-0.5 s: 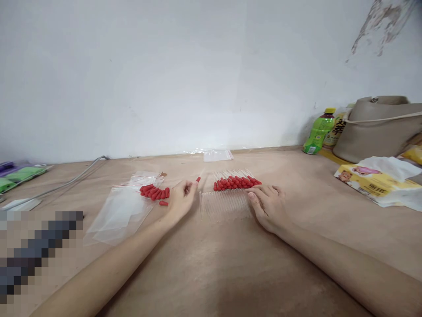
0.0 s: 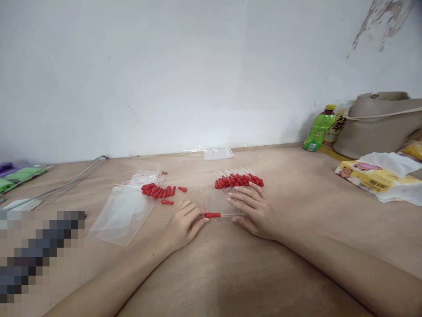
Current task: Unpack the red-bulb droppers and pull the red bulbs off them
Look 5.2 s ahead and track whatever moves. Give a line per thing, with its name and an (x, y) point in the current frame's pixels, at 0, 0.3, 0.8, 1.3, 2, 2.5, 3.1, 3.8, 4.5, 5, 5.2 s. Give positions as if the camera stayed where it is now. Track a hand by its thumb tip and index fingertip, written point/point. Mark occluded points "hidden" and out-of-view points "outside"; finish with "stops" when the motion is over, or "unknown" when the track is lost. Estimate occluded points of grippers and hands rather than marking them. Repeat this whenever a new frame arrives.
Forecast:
red rubber bulb: (212, 215) (211, 217) (212, 222) (187, 204) (162, 186) hidden hidden hidden hidden hidden hidden
clear glass dropper tube: (231, 215) (226, 216) (222, 221) (230, 218) (252, 195) (249, 199) hidden hidden hidden hidden hidden
red rubber bulb: hidden hidden hidden hidden hidden hidden (220, 175) (207, 212) (215, 222) (216, 227) (216, 228)
clear glass dropper tube: hidden hidden hidden hidden hidden hidden (224, 170) (228, 211) (224, 221) (225, 227) (226, 228)
left hand: (207, 218)/(207, 215) (214, 224)/(214, 207) (216, 224)/(221, 220) (208, 224)/(216, 221) (169, 188)/(166, 187) (198, 188)/(193, 192) (225, 175)/(225, 171) (201, 217)/(203, 210) (216, 225)/(222, 218) (217, 229)/(222, 227) (216, 231)/(221, 229)
right hand: (234, 219)/(227, 202) (230, 216)/(224, 212) (225, 223)/(218, 218) (240, 219)/(231, 216) (257, 197)/(253, 198) (250, 195)/(249, 194) (253, 190)/(250, 191) (242, 220)/(236, 196) (229, 224)/(224, 218) (231, 229)/(222, 224) (233, 231)/(224, 225)

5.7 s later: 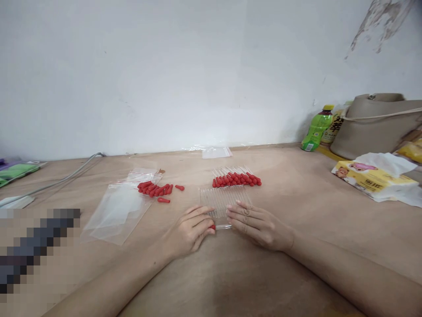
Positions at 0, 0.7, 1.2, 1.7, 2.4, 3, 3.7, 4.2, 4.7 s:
red rubber bulb: (212, 227) (154, 180) (148, 180) hidden hidden hidden hidden hidden hidden
clear glass dropper tube: (226, 227) (254, 191) (251, 198) hidden hidden hidden hidden hidden hidden
red rubber bulb: hidden hidden hidden hidden (203, 193) (213, 214) (216, 221) (215, 223) (174, 191)
clear glass dropper tube: hidden hidden hidden hidden (213, 183) (227, 214) (224, 221) (226, 223) (257, 189)
left hand: (209, 229)/(214, 228) (158, 180)/(160, 175) (158, 174)/(158, 175) (223, 183)/(214, 184) (199, 198)/(197, 200) (210, 218)/(212, 207) (217, 224)/(220, 221) (217, 226)/(221, 223) (179, 191)/(184, 186)
right hand: (246, 228)/(229, 223) (257, 194)/(255, 193) (253, 195)/(248, 193) (254, 189)/(252, 186) (253, 193)/(252, 180) (232, 216)/(228, 213) (228, 223)/(222, 220) (237, 227)/(227, 222) (260, 191)/(255, 190)

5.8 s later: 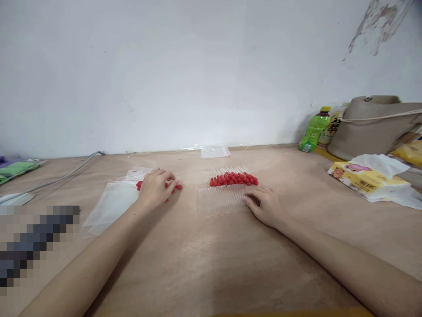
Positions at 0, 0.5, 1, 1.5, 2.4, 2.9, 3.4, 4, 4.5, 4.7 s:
red rubber bulb: hidden hidden (213, 177) (200, 204) (211, 220) (213, 226) (208, 229) (164, 180) hidden hidden
clear glass dropper tube: hidden hidden (219, 171) (217, 196) (220, 220) (221, 226) (229, 227) (257, 190) (249, 197) hidden
left hand: (177, 180)/(173, 183) (227, 188)/(217, 178) (221, 175)/(218, 175) (196, 210)/(195, 208) (213, 222)/(217, 218) (214, 227)/(216, 229) (209, 228)/(211, 229) (169, 181)/(168, 177) (180, 181)/(177, 185) (219, 183)/(213, 185)
right hand: (247, 198)/(245, 198) (247, 197)/(248, 191) (247, 196)/(247, 191) (242, 206)/(240, 185) (223, 224)/(217, 216) (227, 230)/(220, 224) (248, 230)/(233, 225) (264, 195)/(260, 191) (253, 196)/(249, 194) (248, 199)/(247, 197)

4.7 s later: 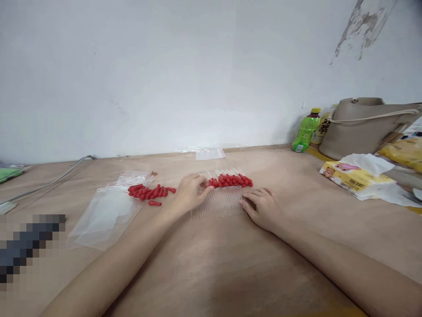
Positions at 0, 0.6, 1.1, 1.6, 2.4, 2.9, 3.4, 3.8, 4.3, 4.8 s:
red rubber bulb: hidden (211, 174) (204, 216) (207, 220) (208, 227) (187, 206) hidden hidden hidden hidden
clear glass dropper tube: hidden hidden (224, 215) (218, 220) (218, 227) (243, 205) (252, 193) (247, 200) hidden hidden
left hand: (213, 186)/(207, 188) (215, 168)/(213, 181) (199, 218)/(197, 218) (210, 226)/(216, 216) (210, 229)/(214, 226) (187, 207)/(190, 203) (169, 183)/(167, 186) (182, 184)/(177, 188) (221, 184)/(210, 185) (205, 176)/(204, 183)
right hand: (243, 201)/(242, 199) (245, 198)/(244, 189) (232, 221)/(223, 202) (223, 222)/(217, 218) (223, 229)/(217, 225) (246, 206)/(238, 201) (259, 196)/(254, 193) (251, 198)/(246, 196) (246, 198)/(245, 198) (248, 194)/(247, 195)

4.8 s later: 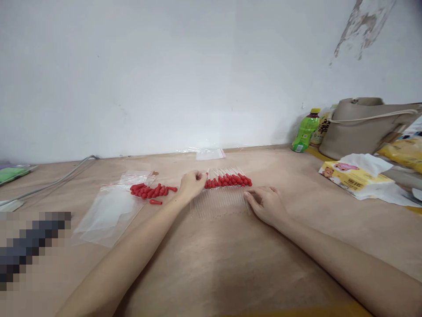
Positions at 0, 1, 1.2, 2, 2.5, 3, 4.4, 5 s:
red rubber bulb: (198, 177) (210, 221) (211, 222) (211, 228) (180, 194) (147, 179) hidden hidden
clear glass dropper tube: (206, 172) (219, 221) (218, 222) (220, 228) (250, 185) (252, 193) hidden hidden
red rubber bulb: hidden hidden hidden hidden hidden hidden (215, 177) (195, 213)
left hand: (205, 175)/(204, 182) (213, 229)/(218, 216) (213, 225)/(218, 219) (211, 230)/(215, 227) (178, 196)/(182, 193) (156, 181)/(152, 181) (224, 181)/(222, 180) (189, 217)/(190, 216)
right hand: (248, 193)/(246, 195) (224, 221)/(217, 220) (220, 226)/(215, 219) (232, 230)/(222, 225) (254, 189)/(250, 188) (258, 197)/(251, 192) (250, 197)/(244, 194) (228, 216)/(223, 199)

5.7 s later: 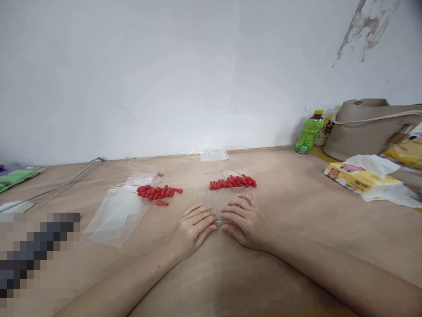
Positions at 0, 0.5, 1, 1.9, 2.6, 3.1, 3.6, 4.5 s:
red rubber bulb: (212, 224) (213, 230) (187, 202) (158, 190) hidden hidden hidden hidden
clear glass dropper tube: (221, 223) (222, 229) (246, 206) (253, 196) hidden hidden hidden hidden
loose red rubber bulb: (162, 203) (162, 203) (162, 203) (162, 203) (164, 204) (157, 179) hidden hidden
left hand: (214, 227)/(219, 220) (212, 233)/(217, 232) (185, 203)/(188, 200) (169, 183)/(168, 181) (165, 205)/(168, 203) (160, 181)/(157, 183) unknown
right hand: (224, 226)/(221, 220) (227, 231)/(222, 228) (250, 208)/(244, 204) (254, 197)/(248, 193) (248, 201)/(247, 194) (250, 199)/(248, 194) stops

